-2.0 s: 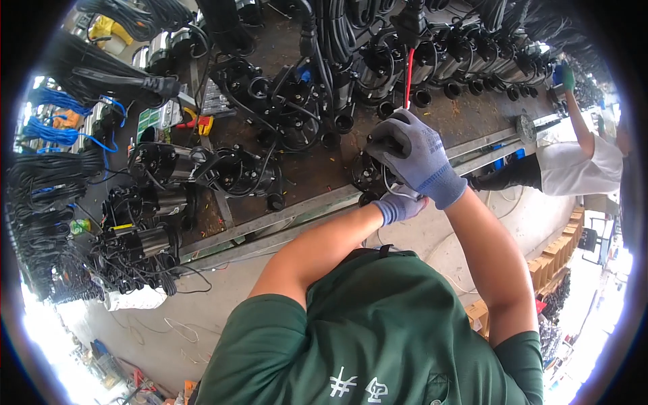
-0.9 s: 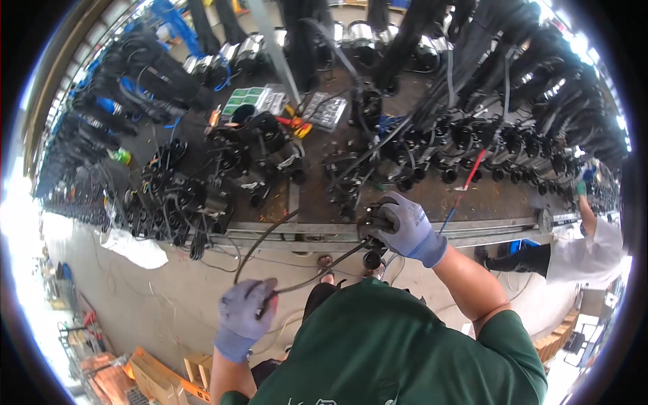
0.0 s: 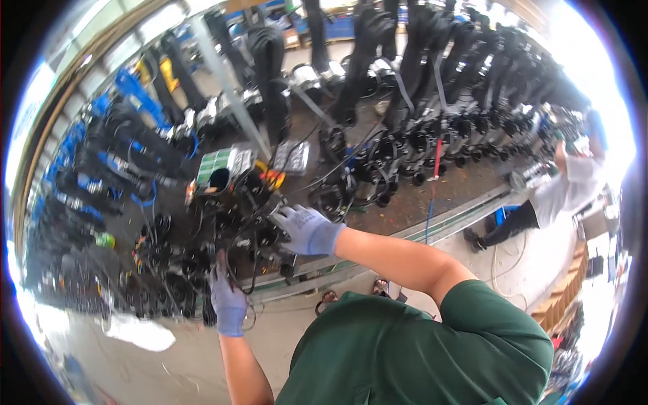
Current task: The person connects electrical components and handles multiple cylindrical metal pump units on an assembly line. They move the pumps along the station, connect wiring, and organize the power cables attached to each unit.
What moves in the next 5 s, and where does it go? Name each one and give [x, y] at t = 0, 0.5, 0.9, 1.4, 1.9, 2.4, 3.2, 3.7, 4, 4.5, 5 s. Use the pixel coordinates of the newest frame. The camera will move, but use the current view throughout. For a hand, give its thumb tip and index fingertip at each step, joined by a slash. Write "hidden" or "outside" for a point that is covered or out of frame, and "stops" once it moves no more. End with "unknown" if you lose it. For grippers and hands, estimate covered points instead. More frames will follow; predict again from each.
steel pump with black cap: hidden hidden hidden hidden hidden hidden [359, 186] [359, 186] [357, 188] [367, 196] [412, 205]
steel pump with black cap: hidden hidden hidden hidden hidden hidden hidden [386, 169] [386, 174] [402, 187] [445, 195]
test socket with red and blue leads: [441, 127] [434, 140] [451, 143] [446, 143] [465, 141] [470, 135] [458, 140] [457, 131] stops
black power plug on cord: hidden [430, 119] [434, 126] [439, 136] hidden hidden [420, 107] stops
black power plug on cord: hidden hidden hidden hidden [438, 98] [480, 120] [463, 126] [439, 121] stops
left hand: [229, 284]/[221, 252] [206, 258]/[195, 243] [458, 150]/[464, 117] [425, 146]/[429, 121] [429, 97]/[424, 92] [459, 111]/[457, 104] [438, 124]/[433, 116] [396, 219]/[377, 200] [390, 210]/[372, 192] [384, 235]/[377, 221] [412, 242]/[409, 228]
right hand: [279, 240]/[277, 218] [423, 130]/[424, 119] [449, 147]/[442, 145] [446, 148]/[439, 147] [465, 144]/[455, 143] [472, 141]/[461, 140] [454, 148]/[441, 143] [406, 200]/[400, 192] [391, 202]/[389, 192] [415, 219]/[415, 210] [445, 226]/[444, 223]

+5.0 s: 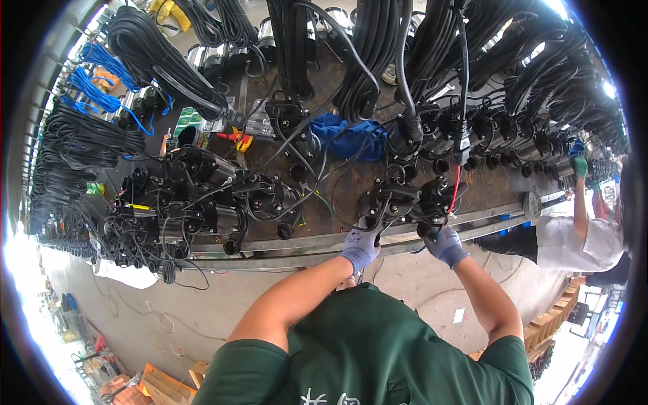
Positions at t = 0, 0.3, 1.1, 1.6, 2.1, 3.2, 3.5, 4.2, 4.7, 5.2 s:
steel pump with black cap: [266, 197] [266, 197] [266, 197] [266, 197] [266, 197] [270, 219] [285, 217] [371, 275] [399, 278] [370, 272]
steel pump with black cap: [390, 202] [406, 199] [395, 195] stops
left hand: [379, 245]/[380, 227] [389, 249]/[396, 230] [327, 252]/[334, 235] [274, 270]/[272, 250] [251, 240]/[240, 219] [262, 243]/[265, 223] [269, 259]/[267, 247] [286, 289]/[295, 283] [332, 271]/[345, 270] [298, 278]/[311, 277]
right hand: [425, 238]/[425, 232] [449, 222]/[448, 216] [442, 245]/[436, 239] [440, 251]/[433, 241] [454, 180]/[458, 166] [451, 177]/[465, 163] [319, 242]/[311, 241] [377, 297]/[370, 267] [374, 304]/[382, 300] [364, 306]/[372, 277]

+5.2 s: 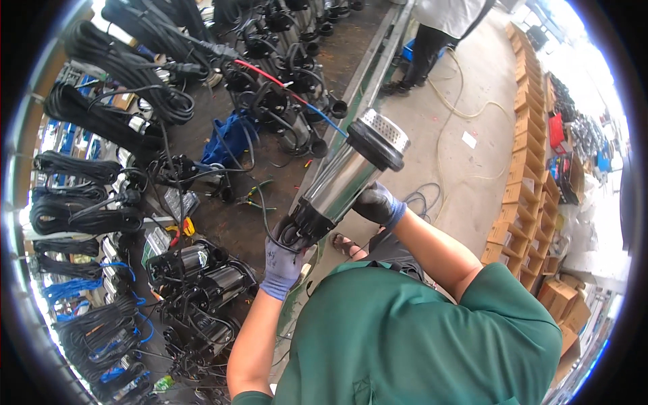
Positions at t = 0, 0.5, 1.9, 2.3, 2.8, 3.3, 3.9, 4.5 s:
steel pump with black cap: [342, 182] [290, 236] [249, 194] [250, 233] [232, 249] stops
left hand: [307, 249]/[310, 236] [291, 313]/[284, 298] [217, 137]/[213, 137] [231, 208]/[226, 199] [256, 241]/[237, 228] [305, 207]/[300, 203] [291, 205]/[303, 190] [302, 254]/[295, 245]
right hand: [360, 201]/[341, 180] [302, 225]/[288, 240] [356, 209]/[351, 210] [367, 183]/[364, 199] [376, 187]/[373, 190] [412, 182]/[409, 187] [388, 173]/[386, 174] [271, 56]/[266, 35]

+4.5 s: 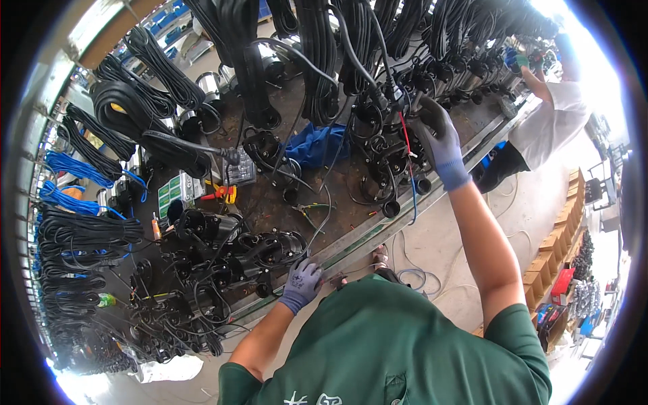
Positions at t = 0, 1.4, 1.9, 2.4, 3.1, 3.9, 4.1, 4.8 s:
test socket with red and blue leads: [396, 101] [437, 105] [453, 96] [448, 84] [441, 73] [427, 72] stops
black power plug on cord: [378, 96] [429, 98] [436, 79] [442, 62] [457, 55] [384, 96] stops
left hand: [321, 281]/[320, 270] [420, 118]/[415, 92] outside [423, 52]/[417, 49] [427, 59]/[426, 55] [303, 201]/[293, 198] [317, 196]/[307, 193] [270, 207]/[280, 225]
right hand: [419, 121]/[424, 100] [436, 115]/[428, 112] [454, 102]/[444, 105] [453, 90]/[440, 93] [445, 76]/[440, 88] [420, 115]/[411, 110] [419, 113]/[410, 109] [416, 111]/[408, 106]

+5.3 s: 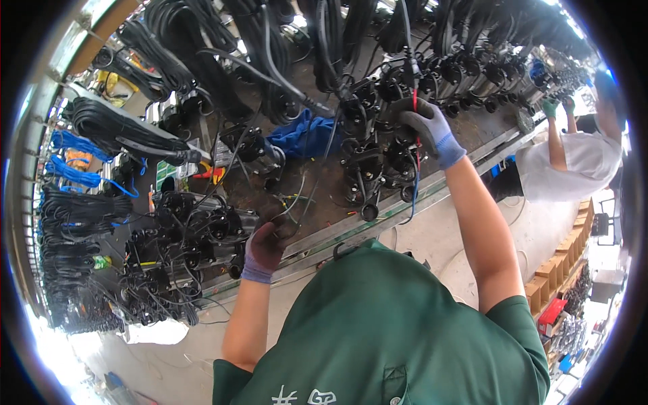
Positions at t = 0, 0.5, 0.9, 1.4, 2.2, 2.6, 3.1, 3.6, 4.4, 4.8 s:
steel pump with black cap: [254, 151] [254, 151] [254, 151] [276, 175] [250, 150] [250, 151] [253, 155] [231, 165] [257, 168] [259, 178]
left hand: [267, 228]/[273, 212] [263, 196]/[252, 176] [242, 134]/[239, 119] [282, 165]/[280, 150] [223, 106]/[214, 107] [214, 119]/[211, 114] [226, 132]/[228, 123] [192, 141]/[194, 137] [233, 148]/[227, 135] [240, 170]/[223, 151]
right hand: [402, 114]/[394, 108] [405, 115]/[395, 111] [409, 111]/[396, 106] [410, 111]/[397, 104] [405, 103]/[398, 97] [398, 100]/[391, 90] [399, 101]/[394, 96] [387, 99]/[384, 92] [398, 112]/[389, 105] [421, 98]/[396, 101]

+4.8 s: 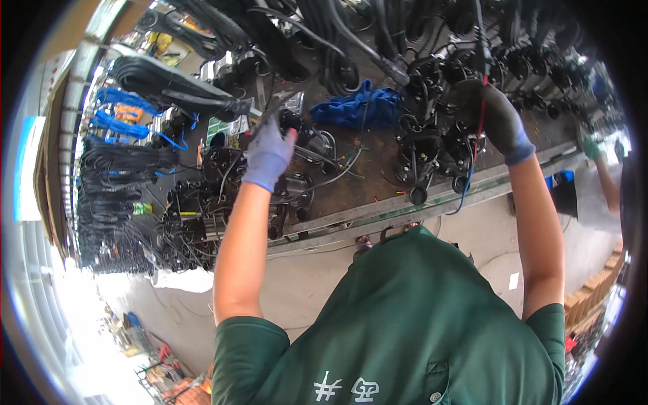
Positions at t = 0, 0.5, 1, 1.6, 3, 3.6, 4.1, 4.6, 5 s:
steel pump with black cap: [459, 150] [459, 150] [459, 150] [459, 150] [459, 150] [459, 150] [462, 151] [483, 145] [490, 151]
test socket with red and blue leads: [484, 59] [499, 86] [518, 90] [569, 117] [562, 78] [523, 73] [510, 60] stops
black power plug on cord: [395, 72] [502, 62] [502, 75] [396, 65] stops
black power plug on cord: hidden hidden hidden hidden [527, 56] [523, 55] [508, 42] stops
left hand: [291, 130]/[275, 110] [474, 121]/[494, 85] [481, 87]/[484, 59] unknown
right hand: [487, 85]/[461, 83] [482, 100]/[479, 92] [499, 91]/[492, 93] [554, 123]/[546, 117] [539, 84]/[528, 77] [488, 118]/[482, 101] [483, 131]/[485, 123] [497, 135]/[491, 118] [496, 136]/[504, 128]

